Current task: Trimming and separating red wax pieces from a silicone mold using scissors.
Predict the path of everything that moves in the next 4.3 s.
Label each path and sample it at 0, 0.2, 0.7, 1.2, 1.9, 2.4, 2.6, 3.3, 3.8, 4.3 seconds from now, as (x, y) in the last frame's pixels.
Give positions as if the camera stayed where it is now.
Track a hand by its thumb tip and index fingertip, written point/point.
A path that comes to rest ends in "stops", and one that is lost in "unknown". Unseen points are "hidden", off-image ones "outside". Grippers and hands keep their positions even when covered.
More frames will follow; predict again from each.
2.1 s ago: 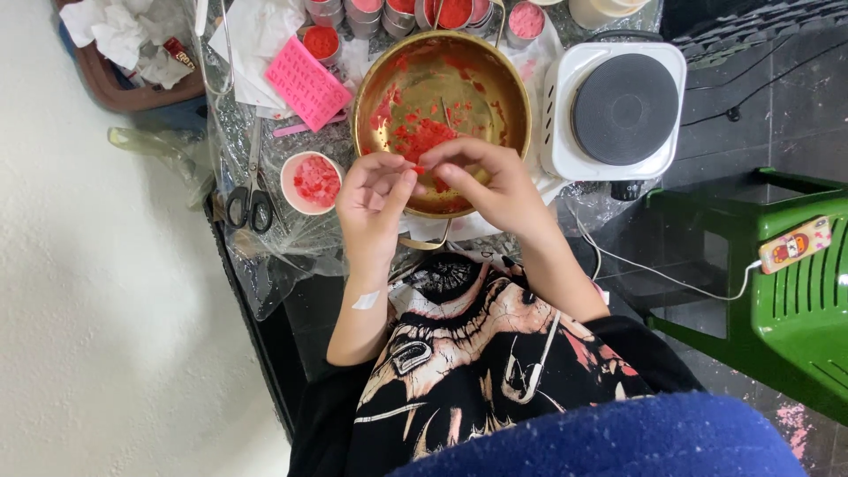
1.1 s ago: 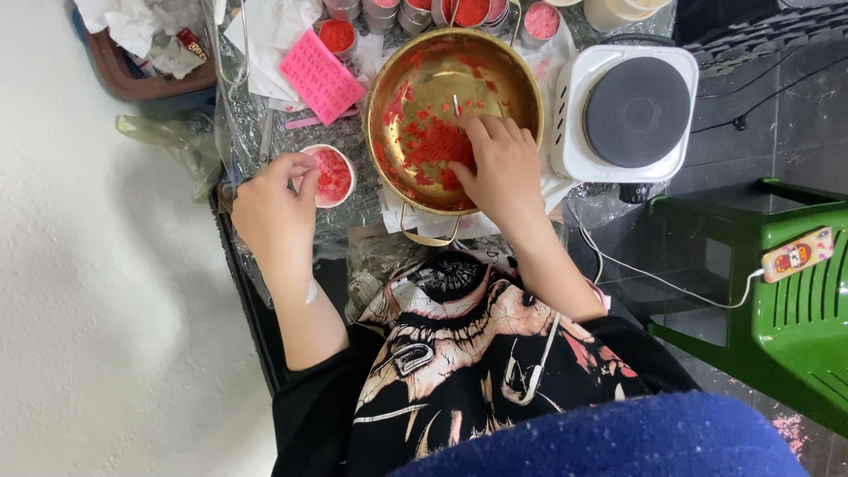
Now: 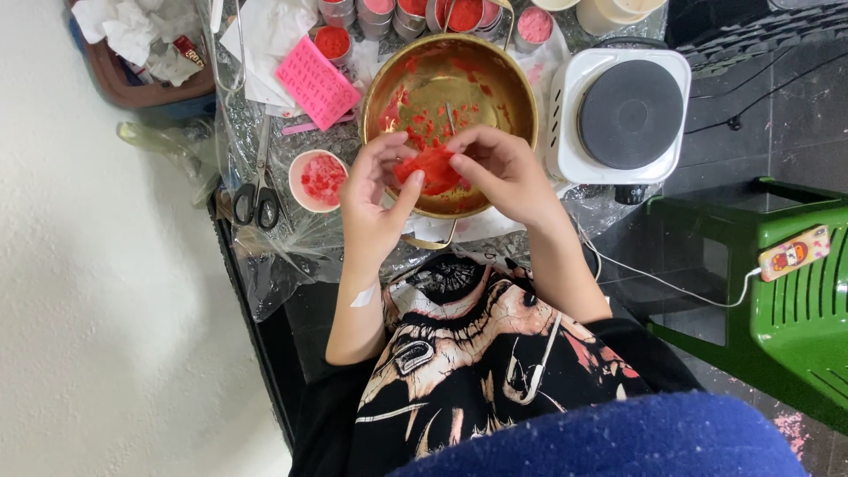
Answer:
red wax sheet: (428, 168) (433, 179) (438, 180) (446, 186) stops
small red wax piece: hidden hidden hidden hidden hidden hidden hidden hidden (435, 188) (370, 171)
left hand: (422, 175)/(402, 133) (430, 175)/(428, 155) (431, 174)/(427, 168) (423, 174)/(424, 166) (427, 180)/(426, 169) (421, 182)/(421, 172) (424, 184)/(423, 178) (426, 181)/(428, 179) (429, 186)/(430, 186) (365, 175)/(363, 166)
right hand: (457, 163)/(449, 150) (449, 171)/(447, 160) (444, 176)/(448, 167) (439, 184)/(440, 170) (436, 190)/(442, 174) (439, 187)/(444, 176) (440, 188)/(445, 178) (441, 188)/(445, 175) (443, 181)/(448, 171) (458, 165)/(459, 157)

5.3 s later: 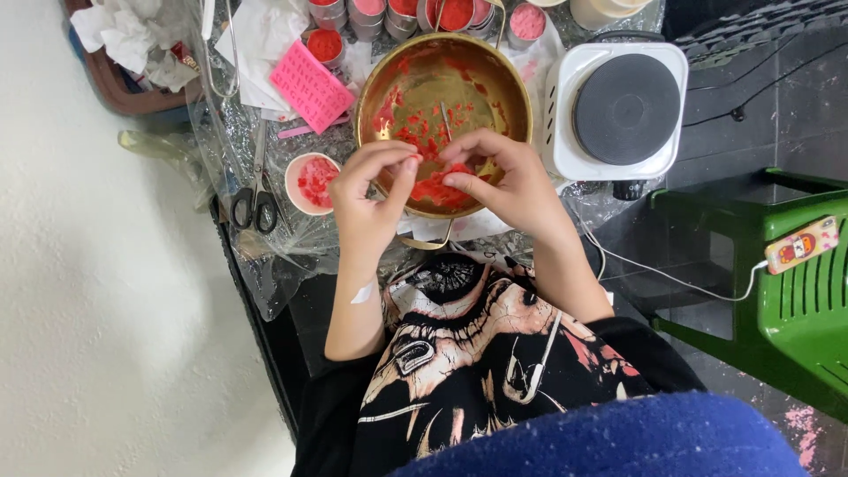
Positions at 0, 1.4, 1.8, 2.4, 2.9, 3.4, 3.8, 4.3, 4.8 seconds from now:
red wax sheet: (440, 187) (433, 174) (428, 182) (430, 184) (423, 187) (429, 172) (450, 153) (431, 155) (440, 159)
black-handled scissors: (256, 187) (256, 187) (256, 187) (256, 187) (256, 187) (256, 187) (256, 187) (267, 173) (253, 174)
left hand: (413, 159)/(413, 155) (429, 176)/(413, 144) (432, 183)/(416, 148) (429, 182)/(411, 148) (434, 189)/(412, 150) (413, 169)/(406, 147) (409, 170)/(408, 156) (281, 191)/(254, 178) (257, 192)/(243, 191)
right hand: (448, 181)/(449, 156) (452, 173)/(449, 143) (446, 176)/(448, 138) (457, 163)/(451, 133) (445, 176)/(449, 139) (446, 185)/(443, 145) (475, 160)/(478, 125) (455, 152)/(458, 108) (463, 166)/(467, 120)

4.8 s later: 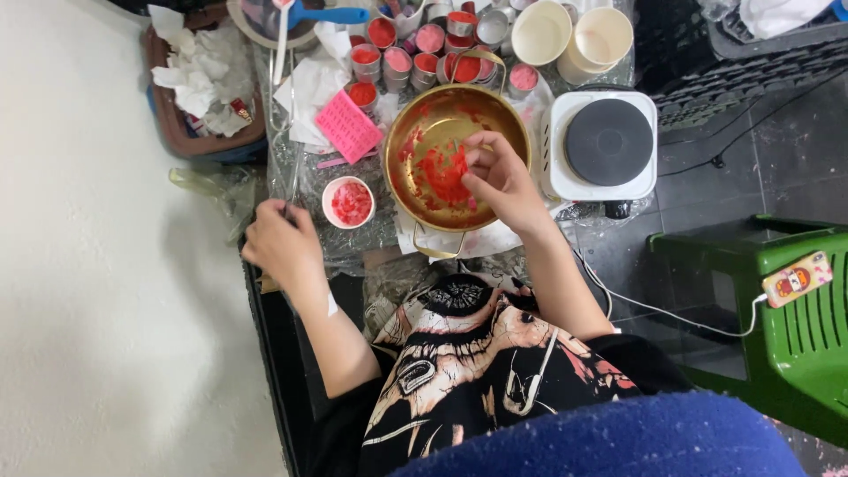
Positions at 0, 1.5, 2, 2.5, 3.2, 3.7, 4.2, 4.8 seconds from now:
red wax sheet: (447, 175) (459, 204) (443, 212) (438, 218) (436, 213) (425, 197) (420, 201) (423, 207)
black-handled scissors: (293, 193) (456, 143) (482, 164) (474, 164) (480, 159) (512, 195) (489, 233) (484, 244)
left hand: (294, 209)/(282, 208) (455, 213)/(449, 203) (438, 218)/(432, 204) (428, 217)/(427, 200) (417, 211)/(422, 200) (432, 210)/(412, 179) (417, 207)/(401, 186) (423, 207)/(406, 180)
right hand: (465, 180)/(468, 144) (454, 162)/(437, 164) (498, 189)/(467, 135) (486, 191)/(465, 130) (475, 184)/(466, 143) (511, 220)/(495, 182) (490, 263)/(474, 238) (497, 280)/(476, 255)

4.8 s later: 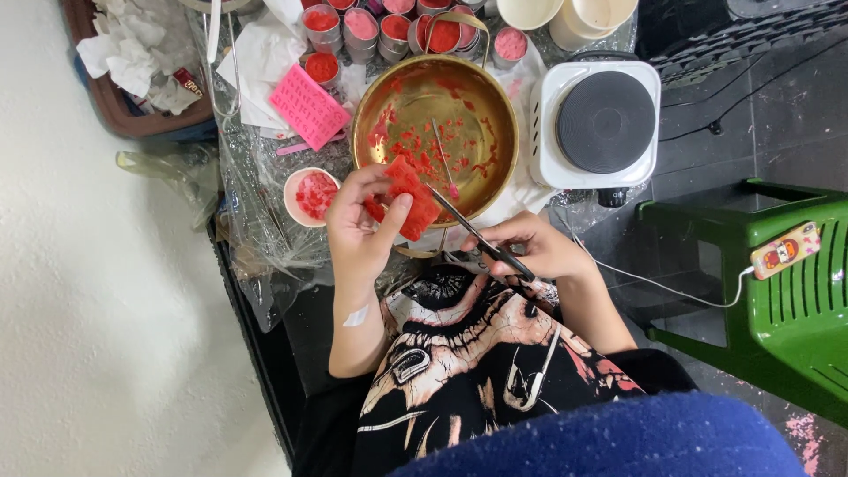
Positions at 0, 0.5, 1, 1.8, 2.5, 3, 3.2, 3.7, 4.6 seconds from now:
red wax sheet: (408, 199) (406, 204) (404, 212) (404, 219) (407, 217) (415, 213) (414, 215) (424, 215) (327, 182)
black-handled scissors: (477, 236) (478, 240) (481, 244) (490, 252) (501, 256) (502, 254) (499, 252) (496, 248) (420, 207)
left hand: (408, 199)/(387, 168) (405, 199)/(392, 175) (409, 204)/(401, 181) (420, 205)/(417, 191) (435, 229)/(446, 216) (441, 232)/(449, 218) (443, 234)/(452, 220) (451, 236)/(459, 222) (354, 194)/(381, 175)
right hand: (492, 276)/(468, 247) (496, 278)/(475, 253) (500, 282)/(477, 254) (512, 286)/(485, 257) (526, 294)/(489, 259) (529, 292)/(488, 257) (531, 291)/(490, 256) (536, 290)/(495, 250) (444, 239)/(416, 210)

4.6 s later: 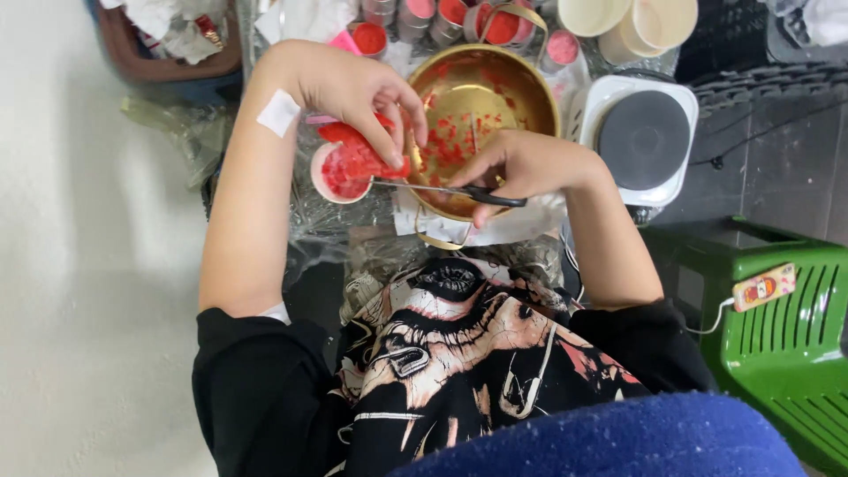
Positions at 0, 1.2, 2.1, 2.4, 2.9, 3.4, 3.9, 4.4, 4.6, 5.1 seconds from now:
red wax sheet: (364, 150) (424, 155) (450, 166) (454, 166) (460, 154) (448, 138) (457, 128) (465, 129) (466, 129) (481, 144)
black-handled scissors: (453, 191) (505, 200) (513, 211) (513, 212) (517, 206) (514, 200) (518, 208) (522, 207) (522, 210) (521, 219)
left hand: (394, 166)/(419, 151) (428, 132)/(435, 109) (460, 145)/(467, 126) (466, 148)/(474, 130) (459, 130)/(475, 90) (442, 172)/(429, 135) (444, 157)/(405, 87) (451, 157)/(419, 80) (452, 157)/(426, 79) (465, 165)/(473, 112)
right hand: (476, 226)/(445, 194) (520, 250)/(498, 198) (534, 260)/(504, 222) (536, 261)/(506, 223) (539, 257)/(510, 222) (527, 250)/(504, 213) (539, 258)/(515, 222) (547, 257)/(514, 221) (545, 259)/(514, 223) (544, 270)/(516, 227)

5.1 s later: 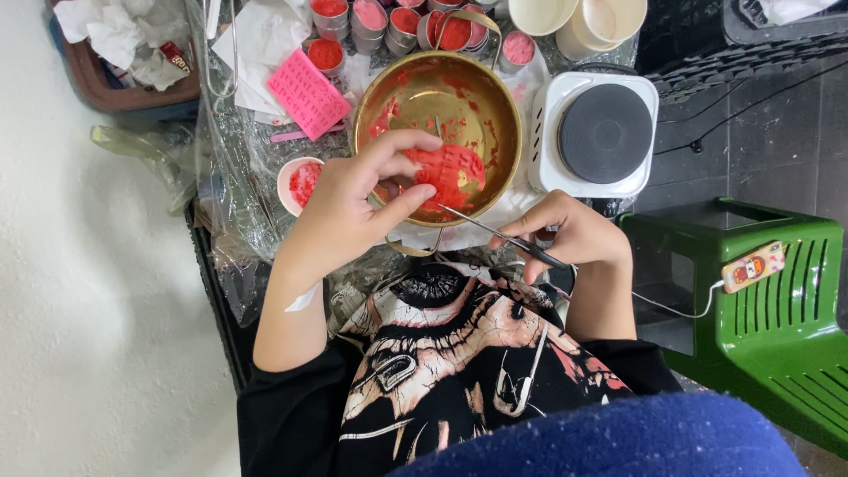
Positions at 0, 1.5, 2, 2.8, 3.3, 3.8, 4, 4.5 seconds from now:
red wax sheet: (444, 172) (458, 171) (453, 181) (449, 184) (446, 184) (415, 162) (408, 156) (425, 144)
black-handled scissors: (500, 236) (499, 222) (494, 223) (500, 223) (499, 221) (463, 195) (458, 190) (488, 194)
left hand: (431, 193)/(432, 142) (454, 205)/(461, 119) (432, 194)/(428, 172) (427, 176)/(434, 173) (428, 196)/(441, 175) (399, 161)/(408, 148) (393, 153)/(403, 139) (392, 169)/(390, 158)
right hand: (527, 286)/(496, 244) (525, 275)/(494, 235) (525, 272)/(488, 233) (531, 272)/(492, 237) (523, 271)/(492, 235) (475, 234)/(458, 212) (467, 223)/(453, 207) (491, 243)/(473, 205)

